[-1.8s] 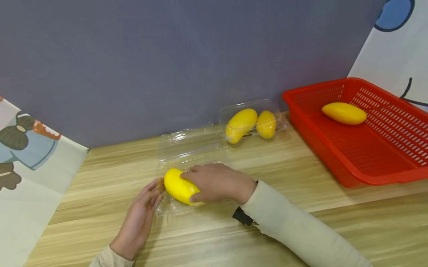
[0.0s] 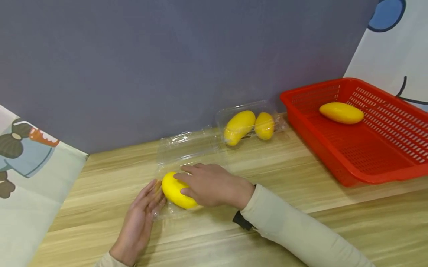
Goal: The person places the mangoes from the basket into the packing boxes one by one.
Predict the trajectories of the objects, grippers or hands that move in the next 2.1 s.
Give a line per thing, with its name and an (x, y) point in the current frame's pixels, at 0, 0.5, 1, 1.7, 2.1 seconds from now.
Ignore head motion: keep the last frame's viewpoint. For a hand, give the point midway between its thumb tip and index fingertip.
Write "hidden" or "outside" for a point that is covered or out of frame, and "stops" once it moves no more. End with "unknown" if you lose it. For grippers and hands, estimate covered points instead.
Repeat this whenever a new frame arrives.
right hand: (179, 187) (180, 194) (178, 190) (203, 156) (233, 135)

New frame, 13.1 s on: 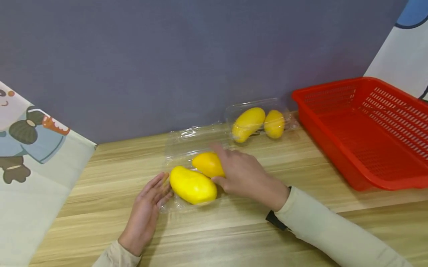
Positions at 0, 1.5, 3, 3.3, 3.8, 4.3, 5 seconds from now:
right hand: (213, 164) (217, 174) (191, 189) (190, 190) (188, 194) unknown

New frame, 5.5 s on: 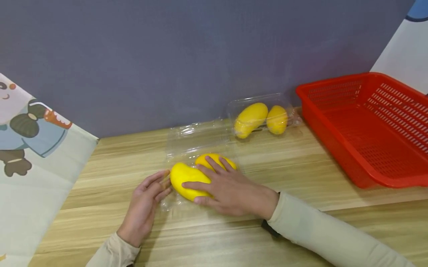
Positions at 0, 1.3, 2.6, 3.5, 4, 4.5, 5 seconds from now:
clear plastic clamshell box: (203, 167) (200, 168) (198, 158) (197, 154) (198, 152) (199, 158) (203, 167)
left hand: (165, 179) (158, 139) (151, 133) (150, 137) (151, 139) (147, 145) (153, 157)
right hand: (190, 194) (207, 114) (218, 97) (219, 98) (226, 99) (234, 113) (238, 132)

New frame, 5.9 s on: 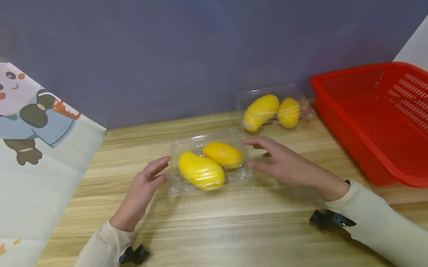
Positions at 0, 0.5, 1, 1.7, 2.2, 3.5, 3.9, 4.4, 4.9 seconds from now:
left hand: (169, 166) (172, 176) (173, 176) (176, 183) (177, 183) (178, 185) stops
right hand: (248, 152) (250, 159) (249, 158) (249, 165) (249, 170) stops

